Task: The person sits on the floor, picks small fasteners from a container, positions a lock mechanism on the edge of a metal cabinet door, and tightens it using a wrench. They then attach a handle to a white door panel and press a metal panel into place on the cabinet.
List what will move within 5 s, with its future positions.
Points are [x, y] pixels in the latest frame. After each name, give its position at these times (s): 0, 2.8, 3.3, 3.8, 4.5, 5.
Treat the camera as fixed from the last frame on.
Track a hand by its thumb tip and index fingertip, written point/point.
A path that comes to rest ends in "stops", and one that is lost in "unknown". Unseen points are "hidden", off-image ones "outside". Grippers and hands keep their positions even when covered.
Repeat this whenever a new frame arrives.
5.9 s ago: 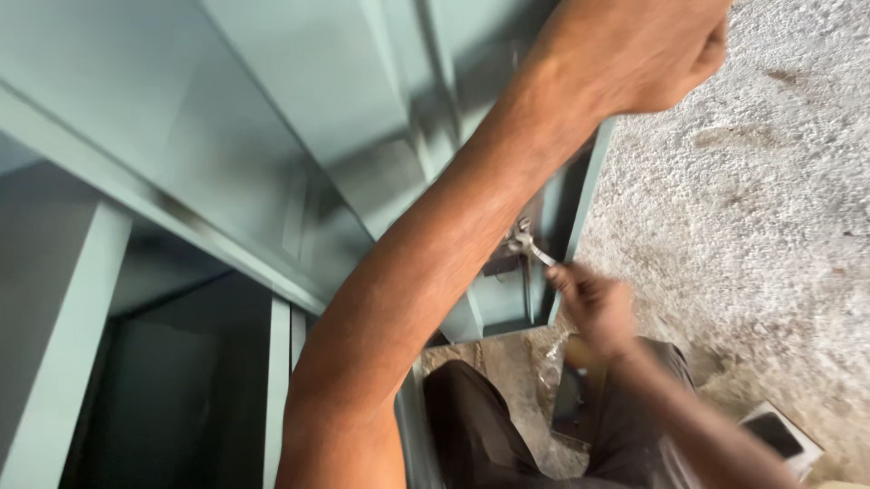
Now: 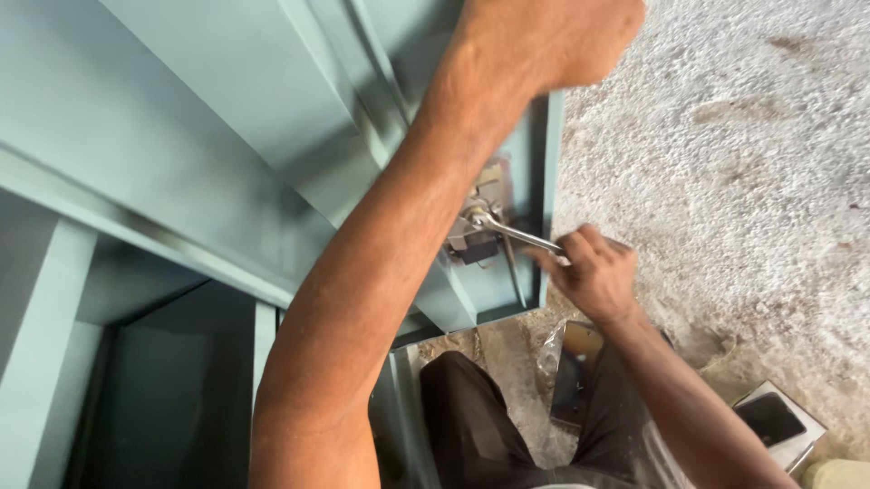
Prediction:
metal cabinet door: [313, 136] [440, 240] [305, 108] [292, 62] [378, 159] [150, 409]
bunch of keys: hidden [359, 380] hidden hidden [644, 264] [547, 303]
left hand: [603, 3]/[579, 33] [467, 350]/[455, 340] [356, 381]/[356, 397] [405, 354]/[407, 358] [628, 288]/[525, 279] [554, 471]/[504, 458]
right hand: [540, 248]/[570, 255] [690, 302]/[693, 310] [570, 202]/[547, 190] [548, 266]/[545, 250] [686, 287]/[662, 288] [606, 314]/[587, 309]

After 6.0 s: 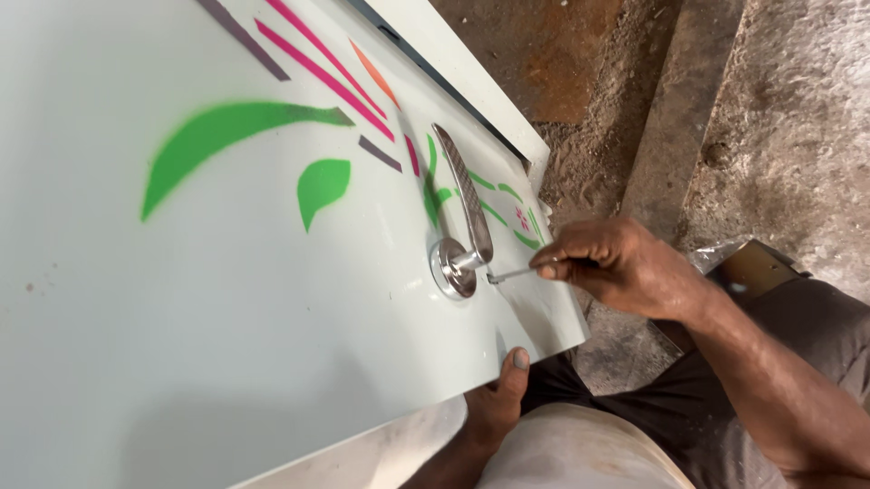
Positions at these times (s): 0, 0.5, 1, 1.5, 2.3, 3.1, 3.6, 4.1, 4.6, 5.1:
metal cabinet door: [285, 244] [282, 253] [282, 248] [292, 252] [555, 31] [528, 74] [519, 75] [531, 80] [517, 86] [521, 80]
bunch of keys: [527, 270] [507, 282] [504, 289] [508, 290] hidden hidden hidden hidden hidden hidden
left hand: [519, 359]/[509, 335] [504, 368]/[503, 358] [513, 376]/[508, 392] [513, 364]/[512, 363] [617, 316]/[520, 252] [643, 299]/[545, 232] [648, 299]/[542, 231] [650, 297]/[543, 236] [658, 294]/[548, 234] [657, 286]/[548, 234]
right hand: [545, 280]/[534, 272] [516, 282]/[507, 279] [520, 273]/[506, 271] [518, 292]/[511, 281] [635, 207]/[608, 198] [740, 146]/[715, 132] [742, 145]/[713, 135] [673, 66]/[647, 64] [755, 152]/[717, 147] [713, 124]/[681, 123]

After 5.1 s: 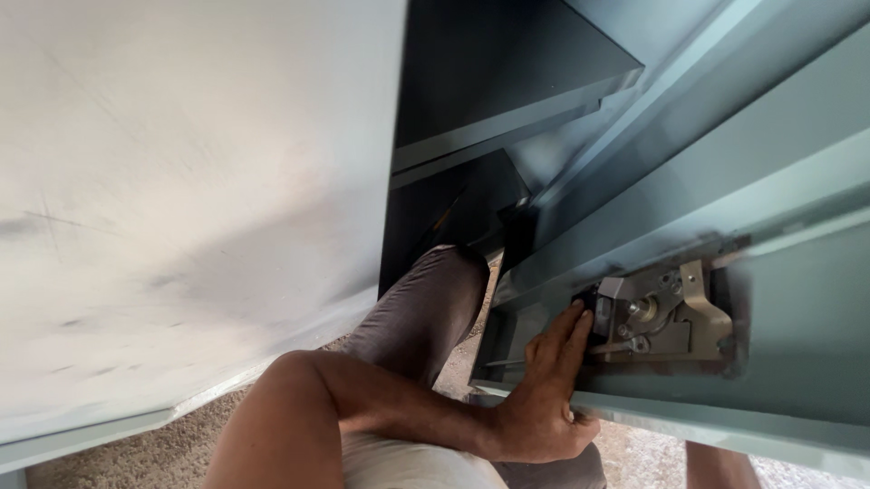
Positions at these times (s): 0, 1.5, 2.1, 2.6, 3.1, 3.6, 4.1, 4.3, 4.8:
metal cabinet door: [720, 238] outside outside outside outside [780, 309] [695, 283] [636, 270] [629, 264]
bunch of keys: hidden [549, 343] [506, 301] [525, 307] hidden hidden hidden hidden hidden
green and yellow screwdriver: [442, 219] [442, 219] [442, 219] [442, 219] [442, 219] [442, 219] [442, 219] [442, 219] [419, 206]
chrome door handle: hidden [784, 342] [818, 364] [818, 364] hidden hidden hidden hidden hidden
left hand: [599, 410]/[579, 315] [499, 383]/[489, 381] [446, 379]/[443, 372] [506, 408]/[490, 397] [618, 422]/[597, 342] [624, 424]/[607, 351] [676, 440]/[657, 367] [711, 428]/[706, 365] [485, 235]/[485, 201]
right hand: [731, 368]/[685, 337] [653, 225]/[633, 237] [599, 348]/[564, 326] [584, 329]/[575, 303] [682, 365]/[689, 343] [677, 346]/[687, 322] [621, 360]/[625, 334] [603, 345]/[604, 318] [483, 210]/[488, 201]

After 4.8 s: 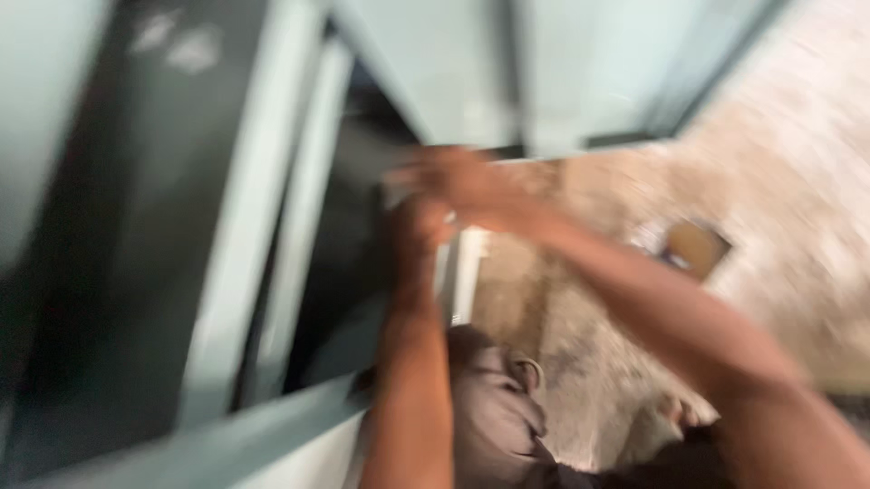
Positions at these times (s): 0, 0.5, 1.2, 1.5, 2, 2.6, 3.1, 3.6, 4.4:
green and yellow screwdriver: [382, 239] [367, 239] [603, 252] [700, 238] [639, 240] [621, 259] [683, 314] stops
metal lock cover: [687, 254] [687, 254] [687, 254] [687, 254] [687, 254] [687, 254] [823, 242] outside outside
clear plastic bag: [650, 238] [650, 238] [650, 238] [650, 238] [650, 238] [650, 238] [675, 244] [684, 237] [703, 220]
left hand: [451, 182]/[416, 160] [374, 254]/[346, 262] [563, 259]/[573, 236] [643, 243]/[649, 247] [620, 241]/[633, 218] [606, 279]/[606, 269] [691, 250]/[655, 234] outside/[802, 71] outside
right hand: [398, 193]/[396, 177] [608, 231]/[604, 223] [650, 298]/[644, 291] [637, 307]/[639, 304] [653, 309]/[651, 304] [704, 302]/[692, 316] [808, 280]/[803, 288] [836, 243]/[853, 238] [774, 1]/outside

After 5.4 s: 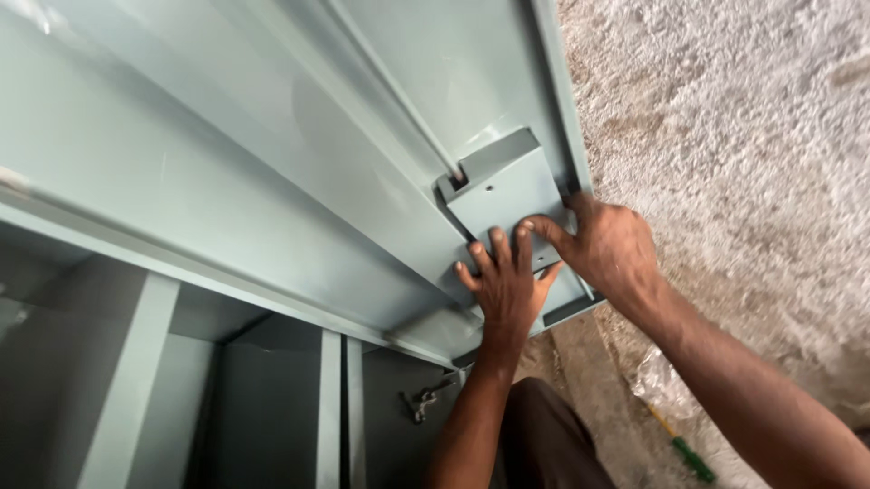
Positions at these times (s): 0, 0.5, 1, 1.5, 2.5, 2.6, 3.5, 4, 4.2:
metal lock cover: [506, 204] [494, 210] [500, 197] [496, 197] [487, 178] [487, 177] [495, 163] stops
small screw: hidden hidden hidden hidden [475, 187] [478, 182] [482, 171] stops
left hand: [557, 264]/[520, 231] [540, 258]/[499, 220] [540, 256]/[502, 215] [538, 256]/[500, 215] [528, 242]/[499, 211] stops
right hand: [529, 227]/[572, 213] [641, 248]/[642, 244] [598, 296]/[591, 301] [578, 318]/[567, 322] [475, 194]/[477, 187] [480, 190]/[491, 178] [482, 200]/[487, 176] [480, 198]/[488, 184] [480, 196]/[489, 184]

